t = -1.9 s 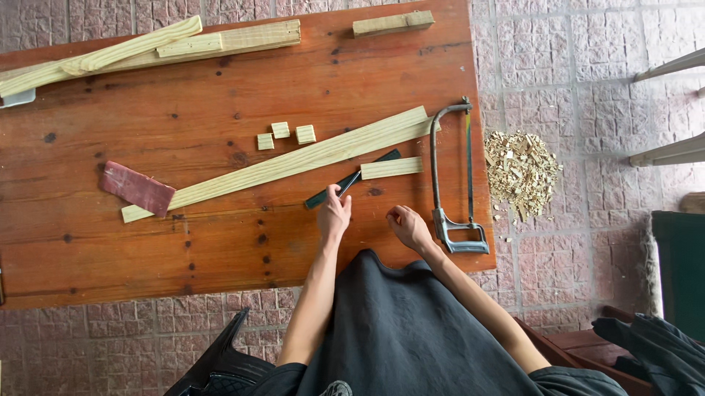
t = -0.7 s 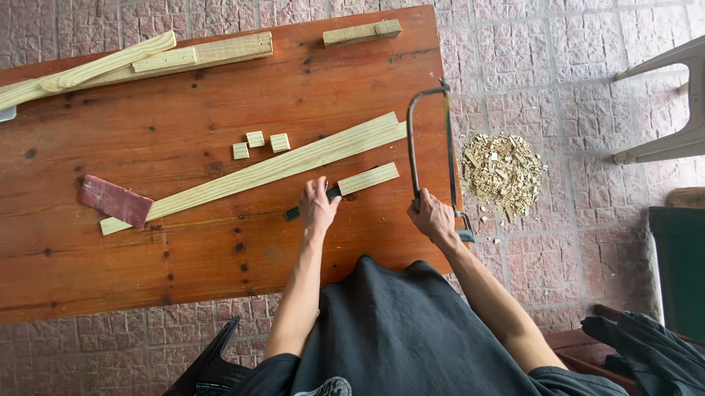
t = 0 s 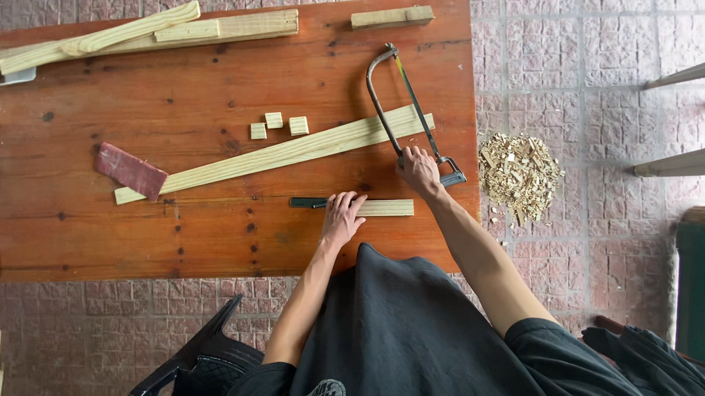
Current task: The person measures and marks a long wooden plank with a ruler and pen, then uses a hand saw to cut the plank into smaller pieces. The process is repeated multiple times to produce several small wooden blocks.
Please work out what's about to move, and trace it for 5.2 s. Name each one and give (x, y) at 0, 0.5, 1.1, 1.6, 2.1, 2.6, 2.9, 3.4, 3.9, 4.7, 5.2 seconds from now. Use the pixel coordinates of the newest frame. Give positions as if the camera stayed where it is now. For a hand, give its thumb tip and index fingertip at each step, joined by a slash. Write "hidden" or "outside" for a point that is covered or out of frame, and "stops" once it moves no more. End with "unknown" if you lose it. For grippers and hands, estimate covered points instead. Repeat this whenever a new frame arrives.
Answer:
green plastic ruler: (326, 202) (338, 204) (338, 204) (338, 204) (338, 204) (343, 208) (348, 213) (362, 214) (467, 221) (479, 215) (493, 210)
pen: hidden (344, 204) (408, 220) (464, 215) (491, 214) (471, 214) (462, 216) (451, 216) (540, 219) (561, 214) (526, 213)
short flat wooden strip: (383, 208) (381, 210) (383, 210) (430, 219) (445, 217) (447, 218) (447, 218) (451, 218) (452, 217) (445, 215) (444, 215)
left hand: (362, 218)/(363, 197) (333, 209)/(332, 207) (368, 223)/(359, 202) (410, 230)/(406, 214) (403, 215)/(401, 201) (356, 211)/(354, 207) (363, 215)/(359, 205) (375, 216)/(377, 210) (430, 221)/(430, 210) (432, 219)/(431, 208) (450, 221)/(448, 213)
right hand: (395, 164)/(406, 157) (386, 175)/(393, 164) (412, 230)/(412, 227) (456, 229)/(467, 212) (475, 221)/(482, 215) (462, 219)/(463, 219) (456, 221)/(456, 221) (443, 222)/(445, 216) (523, 218)/(518, 225) (547, 210)/(543, 219) (516, 213)/(526, 201)

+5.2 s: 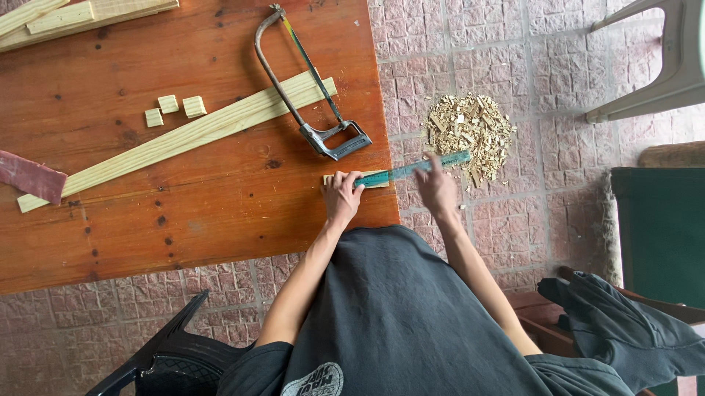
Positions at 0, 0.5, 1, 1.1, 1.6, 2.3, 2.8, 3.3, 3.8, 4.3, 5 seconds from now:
green plastic ruler: (408, 169) (415, 178) (417, 179) (417, 177) (424, 179) stops
pen: (434, 168) (401, 171) (399, 174) (400, 171) (407, 169) (406, 170) (408, 169) (419, 157) (398, 164) stops
right hand: (417, 167)/(426, 153) (390, 178)/(402, 173) (388, 178)/(398, 175) (387, 177)/(397, 174) (396, 177)/(408, 178) (397, 180)/(407, 181) (398, 181)/(408, 183) (407, 157)/(402, 164) (378, 171)/(383, 165) stops

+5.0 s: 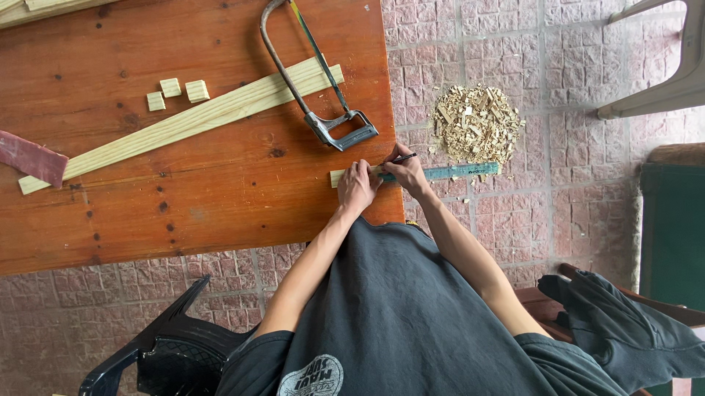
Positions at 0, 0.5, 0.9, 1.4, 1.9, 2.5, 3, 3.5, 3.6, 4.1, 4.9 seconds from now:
pen: (401, 158) (401, 160) (420, 153) (415, 178) (417, 176) (416, 177) (414, 169) (404, 175) stops
right hand: (388, 166)/(386, 160) (387, 167)/(386, 161) (407, 158)/(407, 152) (407, 177)/(411, 174) (402, 180)/(410, 176) (401, 181)/(410, 176) (398, 157)/(395, 159) (389, 179)/(390, 175) stops

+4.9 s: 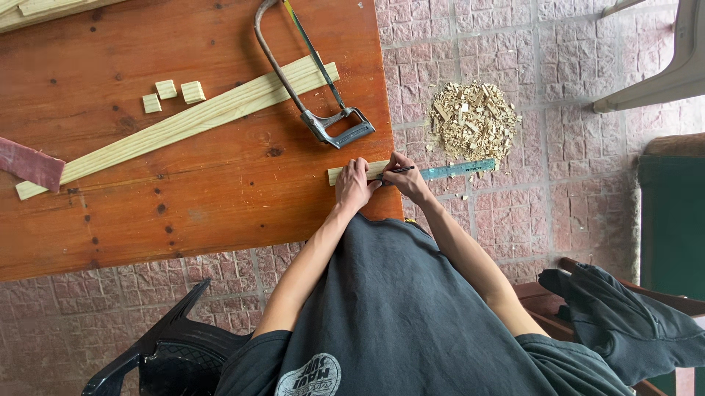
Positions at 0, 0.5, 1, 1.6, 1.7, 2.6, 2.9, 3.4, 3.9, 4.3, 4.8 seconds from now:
metal hacksaw: (306, 72) (306, 72) (306, 72) (306, 72) (306, 72) (306, 72) (306, 72) (307, 69) (413, 79) (431, 93) (422, 92)
green plastic ruler: (432, 173) (432, 173) (432, 173) (428, 179) (424, 179) (240, 194) (242, 187) stops
pen: (399, 171) (398, 171) (399, 172) (421, 179) (414, 177) (253, 180) stops
short flat wooden strip: (361, 173) (362, 173) (362, 173) (362, 173) (362, 173) (362, 173) (362, 173) (360, 173) (378, 140) (388, 119) (390, 118)
right hand: (387, 174)/(387, 170) (387, 176)/(388, 173) (388, 175)/(388, 172) (409, 179)/(415, 180) (400, 176)/(408, 178) (292, 191)/(291, 185) (341, 153)/(333, 135) (342, 138)/(340, 124) (419, 139)/(421, 160) (439, 154)/(441, 170) (426, 149)/(426, 165)

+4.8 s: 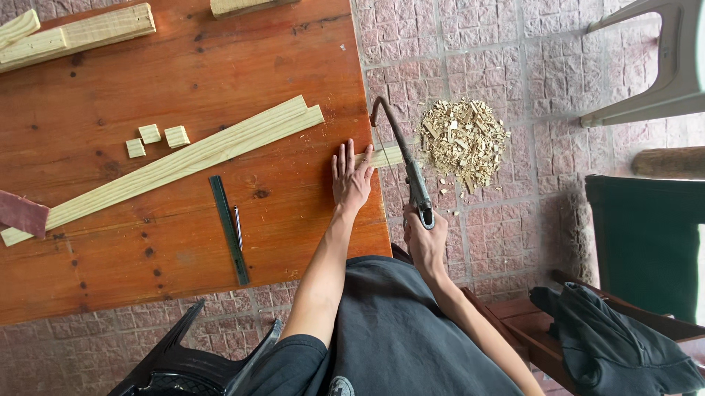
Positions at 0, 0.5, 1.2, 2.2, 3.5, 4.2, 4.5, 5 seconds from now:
metal hacksaw: (402, 154) (398, 150) (397, 151) (387, 121) (386, 118) (405, 147) (405, 151) (398, 130)
right hand: (407, 210)/(408, 227) (402, 200)/(400, 217) (396, 198)/(398, 216) (381, 153)/(386, 164) (388, 151)/(391, 159) (405, 193)/(406, 212) (404, 201)/(403, 219) (396, 168)/(395, 180)

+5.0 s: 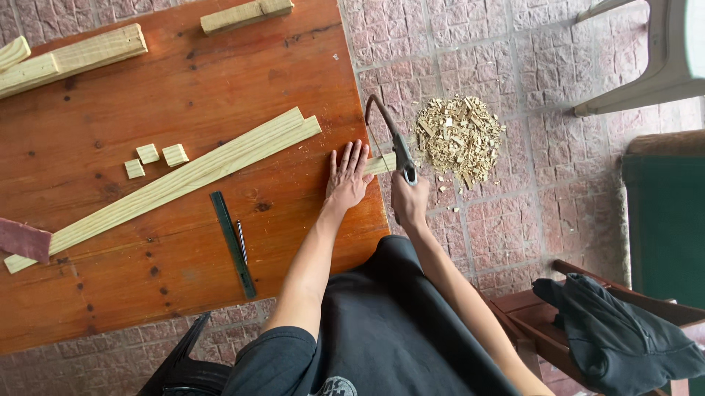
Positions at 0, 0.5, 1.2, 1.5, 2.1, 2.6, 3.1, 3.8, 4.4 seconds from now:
metal hacksaw: (394, 139) (395, 150) (387, 135) (392, 142) (388, 134) (396, 147) (387, 129) (397, 157) (380, 132)
right hand: (394, 177)/(394, 189) (394, 190)/(395, 202) (385, 163)/(387, 173) (391, 176)/(390, 188) (386, 163)/(388, 172) (395, 185)/(397, 200) (384, 153)/(385, 169) (393, 192)/(394, 206) (382, 155)/(383, 166)

